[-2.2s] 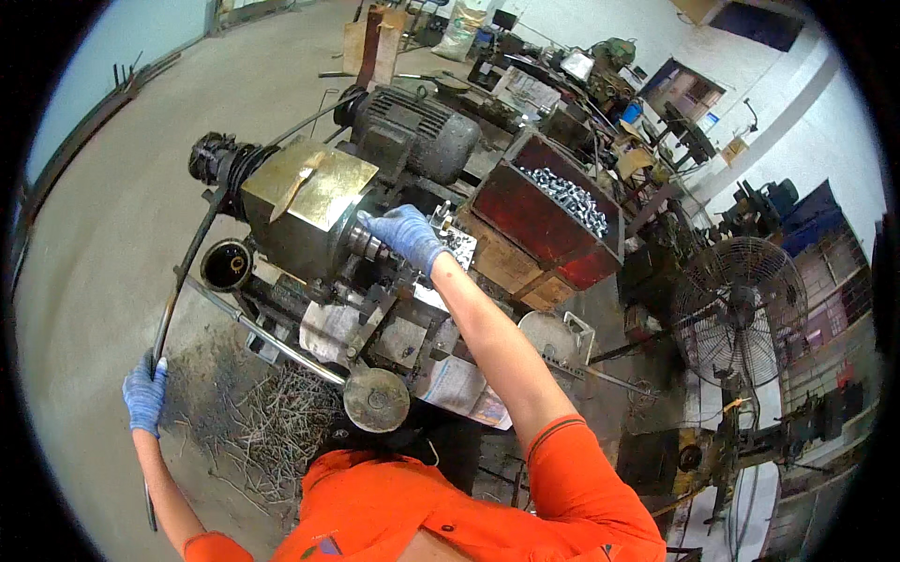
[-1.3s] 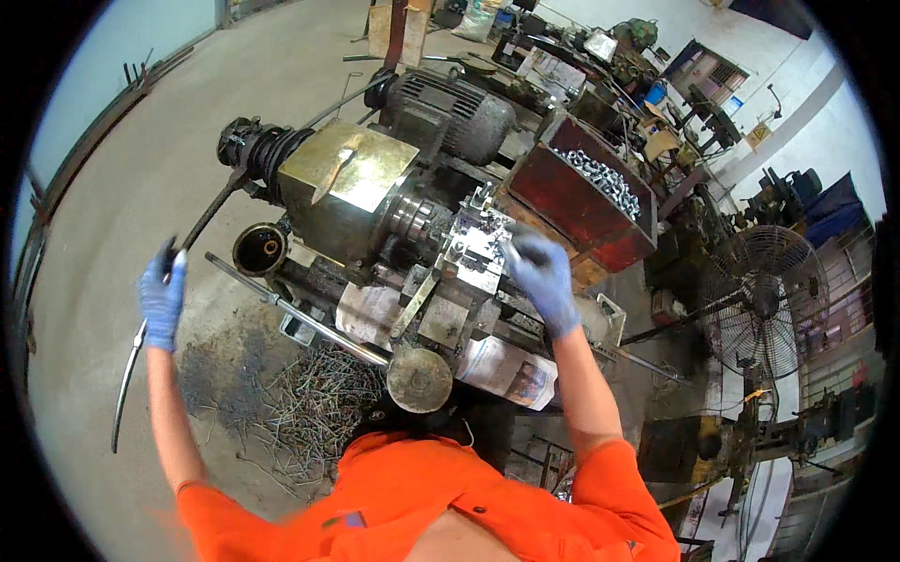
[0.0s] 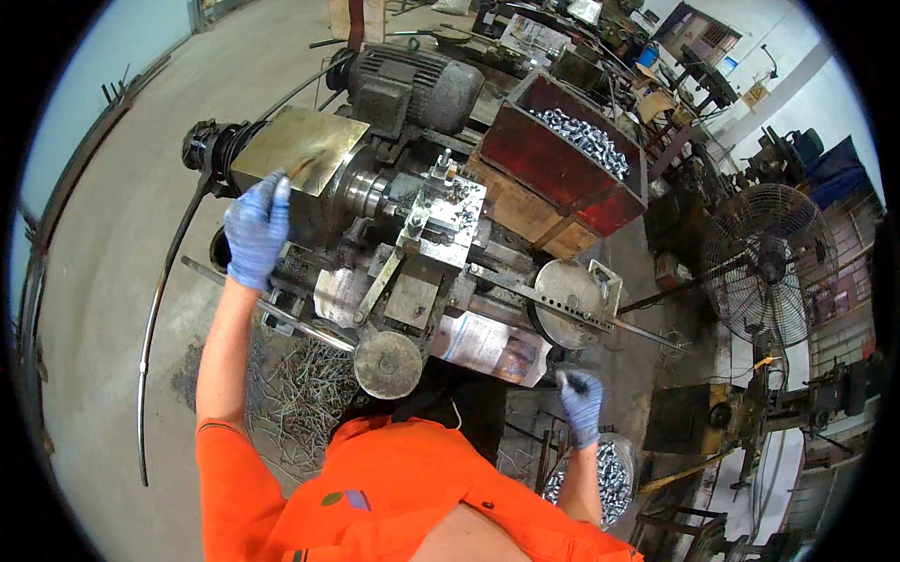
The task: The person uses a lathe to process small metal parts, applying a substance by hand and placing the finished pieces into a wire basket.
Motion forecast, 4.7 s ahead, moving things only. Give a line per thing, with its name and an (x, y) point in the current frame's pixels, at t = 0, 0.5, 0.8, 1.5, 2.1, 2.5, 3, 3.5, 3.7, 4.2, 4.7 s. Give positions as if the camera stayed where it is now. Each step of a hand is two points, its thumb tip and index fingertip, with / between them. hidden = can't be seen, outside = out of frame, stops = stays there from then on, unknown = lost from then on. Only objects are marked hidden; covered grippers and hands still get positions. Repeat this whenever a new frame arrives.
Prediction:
steel feed lever on large disc: (645, 333) (645, 333) (652, 350) (614, 401) (611, 412) (610, 417) (609, 416) (607, 416) (606, 416) (605, 420) (603, 426)
left hand: (286, 186)/(281, 172) (182, 280)/(184, 271) (263, 327)/(259, 325) (220, 303)/(221, 303) (223, 267)/(227, 276) (224, 265)/(231, 279) (222, 266)/(231, 279) (221, 268)/(227, 276) stops
right hand: (557, 379)/(560, 373) (644, 349)/(661, 329) (633, 359)/(650, 352) (630, 452)/(637, 458) (620, 485)/(631, 491) (617, 488)/(629, 495) (617, 489)/(628, 493) (616, 492)/(624, 497) (614, 492)/(623, 497) (612, 491)/(619, 497) (612, 494)/(616, 501)

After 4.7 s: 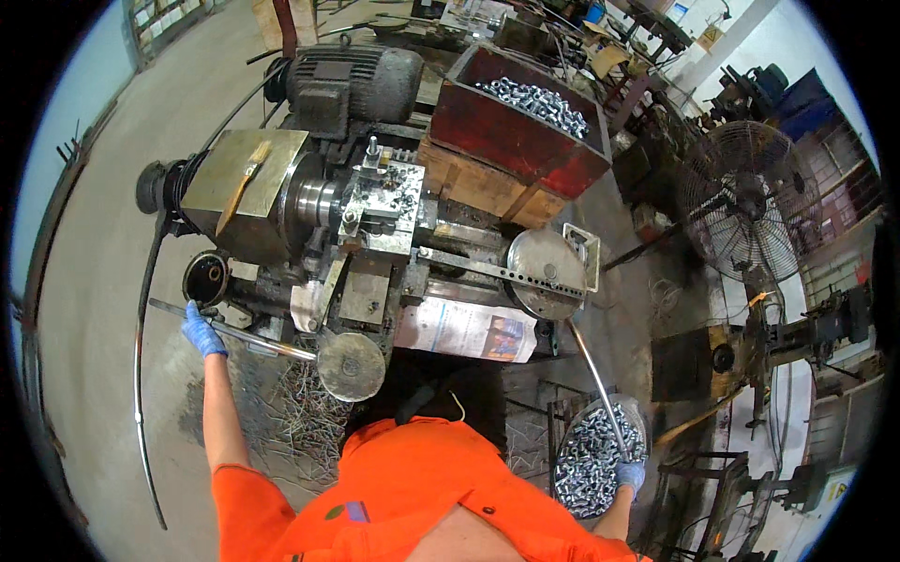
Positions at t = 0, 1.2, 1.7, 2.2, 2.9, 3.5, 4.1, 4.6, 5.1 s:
steel feed lever on large disc: (602, 392) (596, 397) (596, 394) (627, 345) (634, 290) stops
left hand: (189, 300)/(201, 302) (190, 302)/(202, 304) (189, 303)/(202, 305) (192, 304)/(203, 307) (253, 341)/(246, 342) (267, 344)/(259, 343) (262, 348)/(255, 347) (172, 346)/(173, 340) (144, 362)/(136, 362)
right hand: (625, 460)/(631, 466) (618, 470)/(624, 475) (607, 454)/(623, 454) (637, 347)/(649, 346) (553, 310)/(560, 301) (361, 301)/(370, 280) (354, 285)/(367, 267) (387, 200)/(406, 209) (370, 196)/(395, 191)

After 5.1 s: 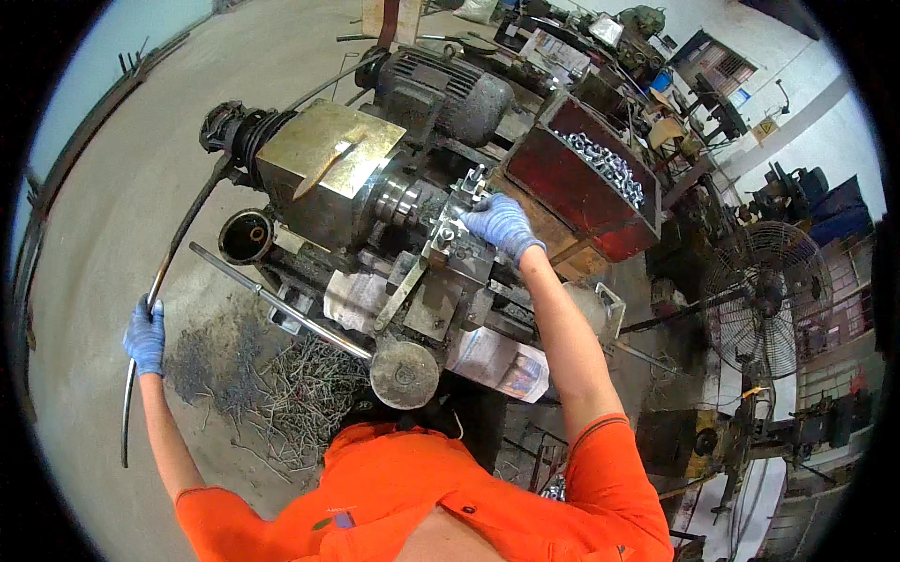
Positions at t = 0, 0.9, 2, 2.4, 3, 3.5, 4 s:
wooden-handled brush: (328, 166) (328, 166) (415, 232) (349, 152) stops
long dark chuck clamping lever: (153, 295) (193, 279) (186, 308) (186, 308) hidden hidden hidden
left hand: (156, 301)/(146, 298) (196, 312)/(179, 302) (406, 247)/(405, 235) (334, 177)/(327, 161) (256, 183)/(250, 182) (229, 183)/(224, 195) (191, 219)/(196, 236)
right hand: (456, 214)/(476, 216) (401, 215)/(429, 215) (568, 369)/(575, 361) (581, 389)/(589, 384) (590, 474)/(587, 483) (564, 460)/(571, 469) (586, 456)/(586, 463)

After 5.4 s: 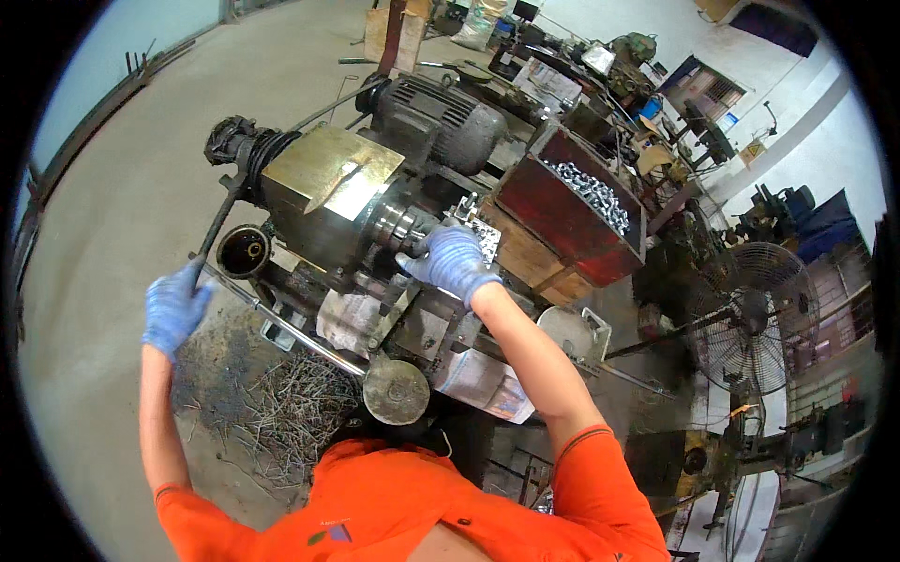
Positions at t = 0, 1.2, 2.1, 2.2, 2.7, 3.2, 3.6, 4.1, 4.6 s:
long dark chuck clamping lever: (204, 253) (148, 263) (156, 303) stops
steel feed lever on large disc: (633, 379) hidden (628, 391) (624, 384) (599, 437) (593, 455) stops
lathe tool block and slide: (471, 250) (471, 250) (471, 250) (456, 257) (444, 252) stops
left hand: (208, 288)/(199, 263) (153, 279)/(147, 268) (245, 307)/(241, 303) (215, 302)/(211, 298) (212, 265)/(215, 279) (224, 267)/(229, 272) (228, 266)/(233, 272) stops
right hand: (403, 263)/(432, 254) (405, 254)/(425, 253) (613, 393)/(633, 377) (611, 390)/(628, 376) (604, 470)/(613, 471) (597, 509)/(605, 515) (592, 511)/(604, 516) stops

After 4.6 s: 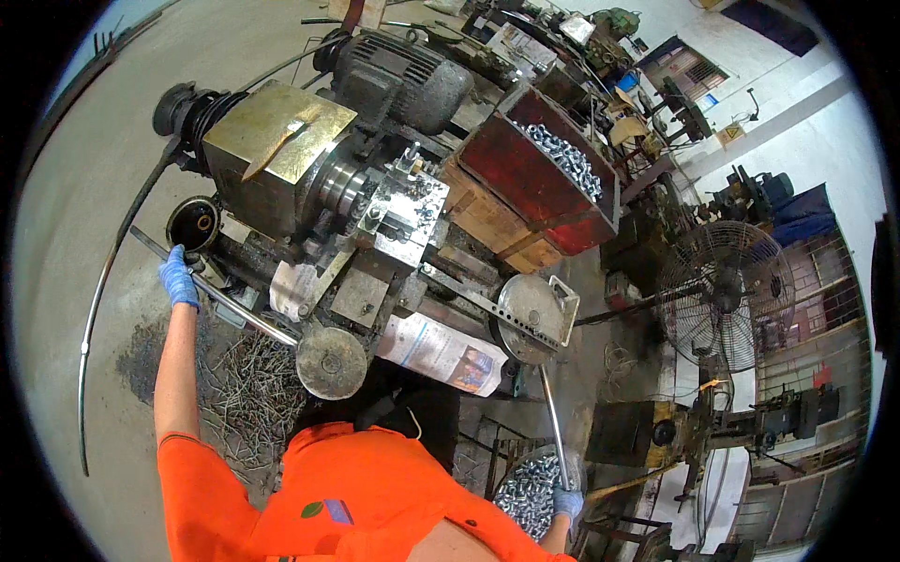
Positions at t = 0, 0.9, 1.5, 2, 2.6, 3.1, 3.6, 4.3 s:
steel feed lever on large disc: (555, 427) (553, 429) (550, 431) (548, 433) (539, 435) (573, 405) (596, 352) (596, 352)
left hand: (179, 244)/(187, 248) (179, 243)/(186, 248) (177, 243)/(186, 248) (177, 243)/(185, 247) (172, 242)/(179, 246) (168, 250)/(173, 254) (170, 275)/(173, 281) (228, 307)/(222, 304)
right hand: (558, 487)/(569, 494) (556, 491)/(565, 497) (550, 493)/(564, 499) (549, 494)/(558, 499) (541, 495)/(550, 501) (580, 412)/(595, 411) (547, 373)/(572, 367) (537, 352)/(547, 350)

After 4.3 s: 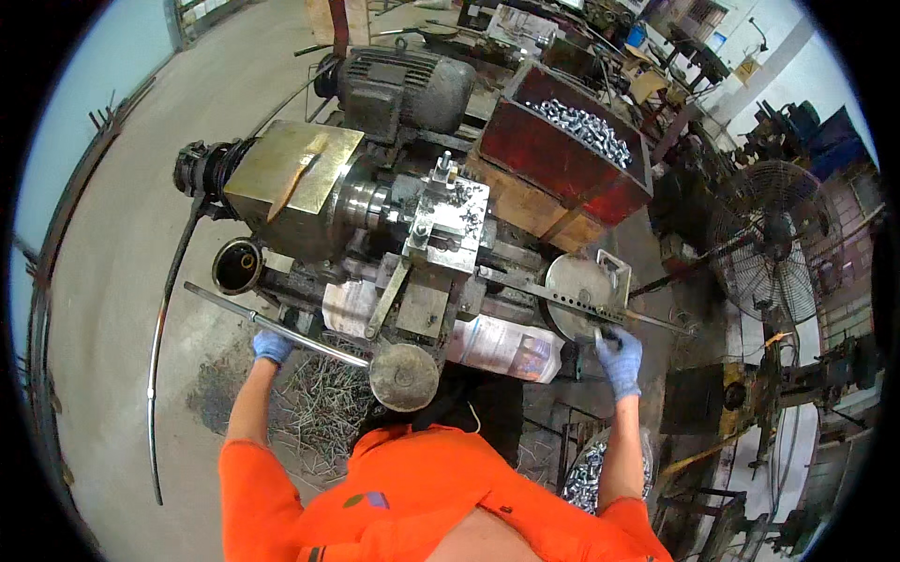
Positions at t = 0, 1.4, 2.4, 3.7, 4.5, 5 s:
long dark chuck clamping lever: (159, 334) (193, 293) hidden (190, 339) (145, 329) (151, 315)
small metal part: (395, 214) (531, 143) hidden hidden hidden hidden
small metal part: hidden hidden (623, 433) (393, 206) (379, 197) (396, 214)
left hand: (290, 334)/(283, 332) (202, 311)/(198, 317) (195, 304)/(193, 310) (203, 384)/(188, 381) (136, 357)/(133, 347) (172, 289)/(160, 279)
right hand: (597, 333)/(606, 330) (512, 153)/(530, 158) (615, 435)/(627, 436) (370, 234)/(403, 217) (367, 193)/(392, 197) (445, 215)/(454, 213)

